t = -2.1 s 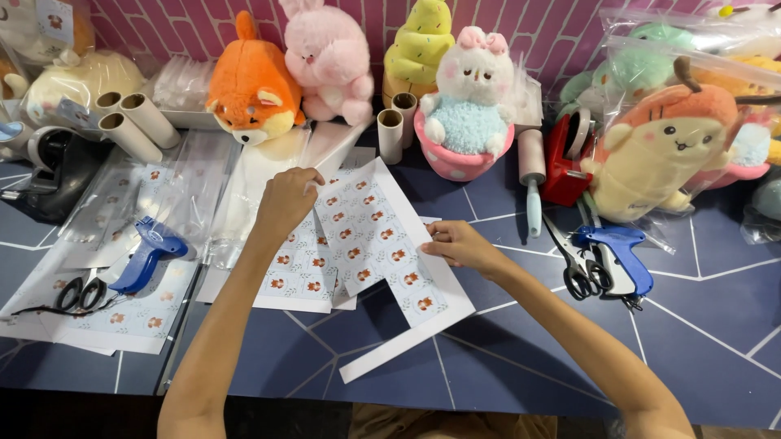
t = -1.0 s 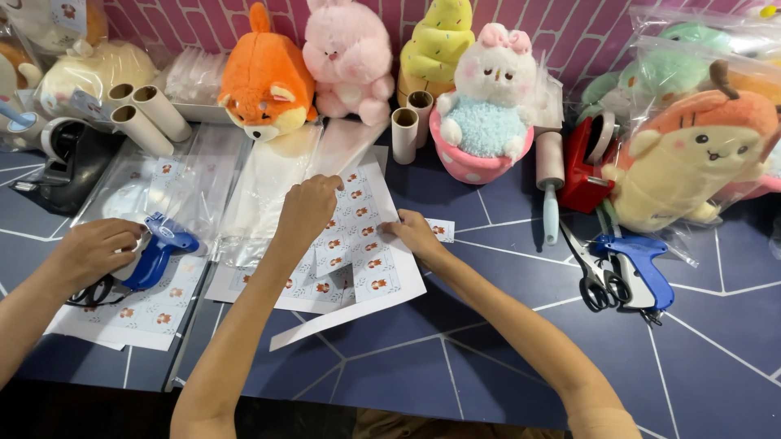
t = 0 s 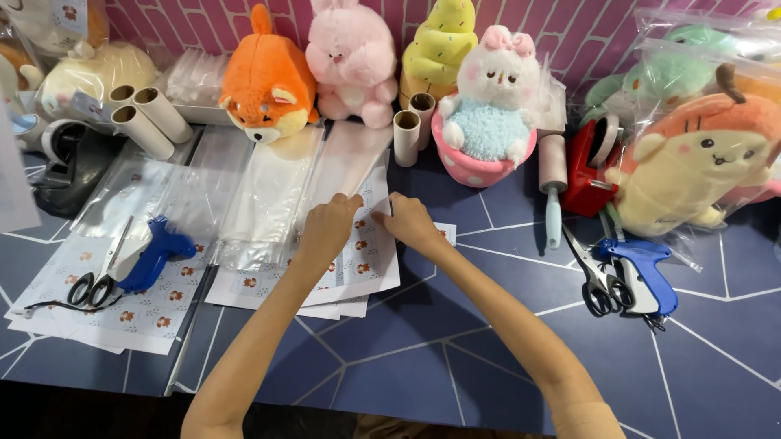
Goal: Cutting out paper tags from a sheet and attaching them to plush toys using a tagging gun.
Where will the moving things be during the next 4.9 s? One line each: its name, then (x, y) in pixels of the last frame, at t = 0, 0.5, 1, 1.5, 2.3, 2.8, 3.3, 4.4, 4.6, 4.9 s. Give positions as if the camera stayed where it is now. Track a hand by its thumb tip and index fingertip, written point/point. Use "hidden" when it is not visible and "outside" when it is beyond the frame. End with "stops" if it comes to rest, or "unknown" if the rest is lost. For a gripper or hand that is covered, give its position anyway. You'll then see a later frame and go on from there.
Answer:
small paper bear tag: (445, 233) (445, 233) (445, 233) (445, 233) (449, 233) (501, 234) (495, 224) (489, 225) (478, 218) (480, 217)
blue tagging gun: (642, 270) (642, 270) (642, 270) (642, 270) (642, 270) (642, 270) (642, 270) (704, 252) (596, 224) (553, 233)
stack of clear plastic bags: (344, 173) (341, 177) (348, 178) (352, 180) stops
left hand: (346, 213)/(357, 208) (357, 215)/(371, 202) (341, 238)/(344, 220) (363, 238)/(364, 230) (348, 246)/(360, 235) (452, 223)/(451, 218) (485, 218)/(481, 217) (480, 215)/(479, 221) (470, 209)/(471, 207) (472, 208)/(469, 208)
right hand: (374, 213)/(390, 208) (377, 216)/(390, 205) (396, 228)/(393, 224) (387, 242)/(391, 233) (449, 239)/(457, 224) (500, 235)/(514, 231) (620, 240)/(625, 238) (668, 268)/(666, 240) (564, 243)/(561, 223) (527, 241)/(519, 229)

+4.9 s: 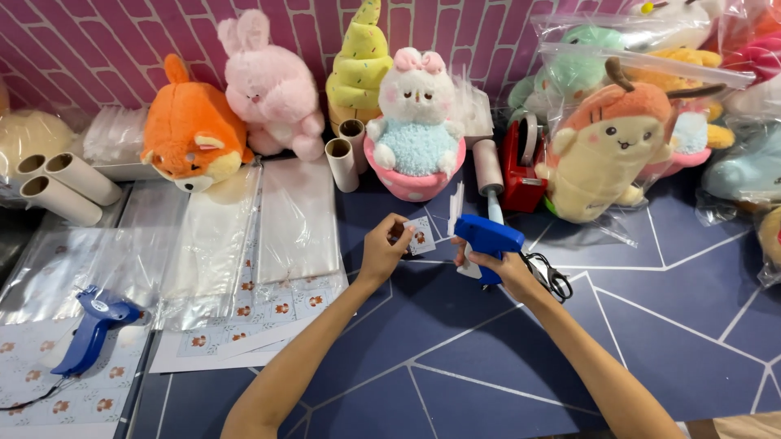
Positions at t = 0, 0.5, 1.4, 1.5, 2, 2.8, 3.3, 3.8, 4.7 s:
blue tagging gun: (488, 241) (454, 265) stops
right hand: (465, 253)/(457, 243) (447, 266)/(451, 250) (449, 266)/(452, 251) (449, 265)/(452, 250) (451, 266)/(452, 251) (452, 262)/(452, 250) stops

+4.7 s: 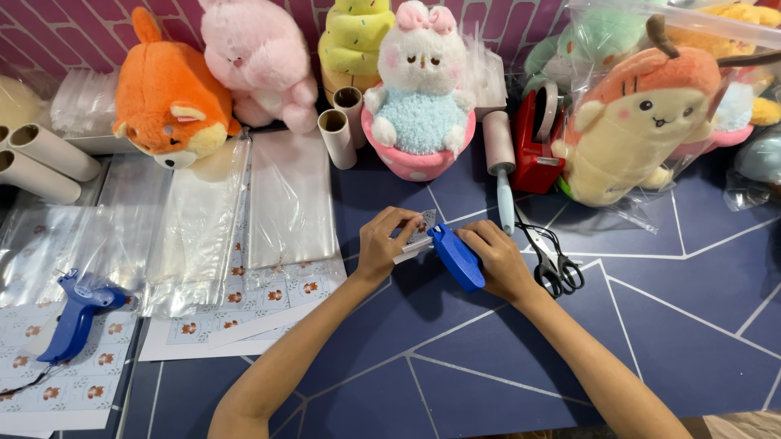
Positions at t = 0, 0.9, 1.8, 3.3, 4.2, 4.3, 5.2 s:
small paper bear tag: (426, 221) (427, 218) (427, 224) hidden (487, 45) (478, 43) (455, 17)
blue tagging gun: (456, 257) (456, 256) (456, 252) (558, 205) (535, 68) (525, 64) (506, 33)
white bunny plush in pink pot: (420, 95) (420, 95) (420, 95) (422, 94) (427, 143) (422, 141) (412, 137)
left hand: (422, 217)/(421, 220) (421, 220)/(419, 224) (425, 223)/(426, 225) (422, 157)/(425, 156) (417, 214)/(414, 222) (418, 210)/(415, 218) (411, 203)/(405, 212)
right hand: (455, 248)/(453, 237) (454, 248)/(451, 236) (457, 244)/(455, 234) (530, 203)/(521, 198) (469, 97)/(492, 76) (457, 95)/(484, 71) (447, 67)/(468, 50)

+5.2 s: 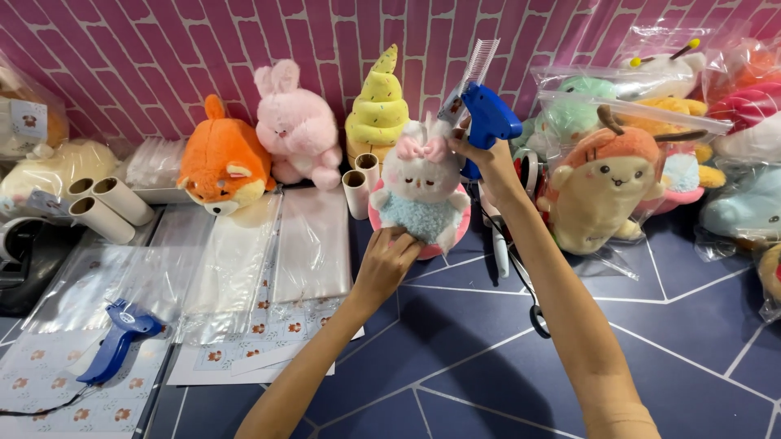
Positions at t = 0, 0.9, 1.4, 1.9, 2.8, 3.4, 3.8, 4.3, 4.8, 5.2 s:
small paper bear tag: (453, 106) (441, 111) (456, 109) (454, 110) (464, 139) (470, 157) (470, 156) (471, 157) (473, 158) (479, 159)
blue tagging gun: (489, 117) (478, 123) (496, 123) (496, 130) (507, 186) (476, 193) stops
white bunny plush in pink pot: (421, 190) (419, 189) (427, 189) (428, 200) (426, 200) (425, 202) (427, 200) (429, 198) stops
left hand: (420, 242)/(415, 249) (416, 244)/(415, 238) (422, 221)/(415, 202) (450, 151)/(434, 149) (439, 153)/(435, 142) (443, 146)/(437, 138) (447, 144)/(439, 137) (448, 145)/(439, 138) (452, 149)/(451, 144) (452, 158)/(456, 150)
right hand: (448, 139)/(463, 128) (442, 150)/(449, 136) (461, 144)/(474, 127) (454, 154)/(462, 139) (484, 186)/(486, 173) (472, 187)/(475, 176) stops

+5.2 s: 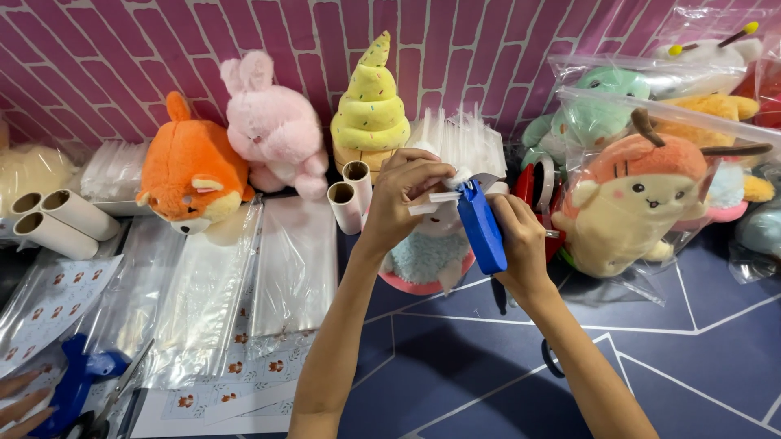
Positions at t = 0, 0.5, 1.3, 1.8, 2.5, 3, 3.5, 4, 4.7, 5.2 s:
small paper bear tag: (483, 182) (483, 179) (488, 180) (493, 179) (494, 179) (491, 179) (484, 177) (474, 178) (449, 165) (453, 158)
blue tagging gun: (481, 226) (478, 227) (483, 228) (489, 227) (495, 224) (490, 223) (478, 218) (470, 221) (464, 228) (583, 210)
white bunny plush in pink pot: (428, 235) (427, 237) (427, 237) (433, 237) (434, 234) (434, 233) (428, 232) (424, 229) (415, 226) (420, 223)
left hand: (450, 186)/(455, 177) (445, 188)/(461, 168) (451, 195)/(458, 174) (459, 190)/(464, 179) (458, 186)/(467, 179) (458, 185)/(465, 174) (449, 179)/(452, 169) (441, 174)/(438, 164) (420, 164)/(414, 155) (412, 169)/(418, 154)
right hand: (471, 220)/(481, 202) (472, 219)/(482, 204) (474, 220)/(480, 206) (486, 213)/(495, 207) (487, 214)/(504, 216) (481, 207)/(492, 205) (475, 211)/(485, 203) (470, 216)/(481, 204) (461, 227)/(471, 208) (543, 188)/(524, 202)

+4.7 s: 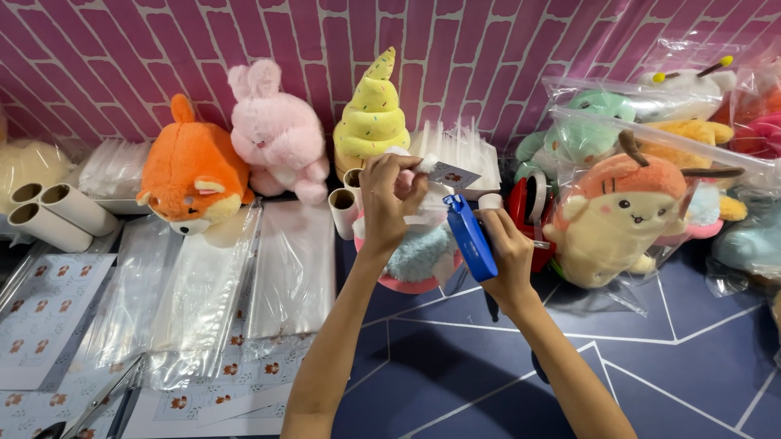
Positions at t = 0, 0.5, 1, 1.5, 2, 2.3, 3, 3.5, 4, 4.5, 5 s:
small paper bear tag: (453, 177) (458, 171) (453, 170) (447, 173) (453, 175) (453, 178) (453, 177) (449, 208) (452, 214) (446, 228) (457, 195)
blue tagging gun: (470, 238) (586, 227) (605, 316) (598, 342) (598, 341) (590, 342) (615, 396) stops
left hand: (426, 176)/(420, 167) (419, 180)/(424, 166) (413, 177)/(411, 165) (412, 187)/(389, 155) (415, 198)/(392, 164) (410, 204)/(390, 171) (410, 214)/(387, 163) (409, 209)/(384, 164) (406, 218)/(398, 194) (411, 210)/(391, 193) (396, 203)/(389, 199)
right hand: (461, 237)/(471, 219) (542, 203)/(523, 215) (570, 293)/(572, 281) (584, 319)/(587, 310) (580, 322)/(594, 320) (580, 322)/(600, 322) (450, 187)/(446, 156) (436, 227)/(452, 208) (424, 203)/(443, 200) (438, 202)/(439, 208) (437, 196)/(448, 179)

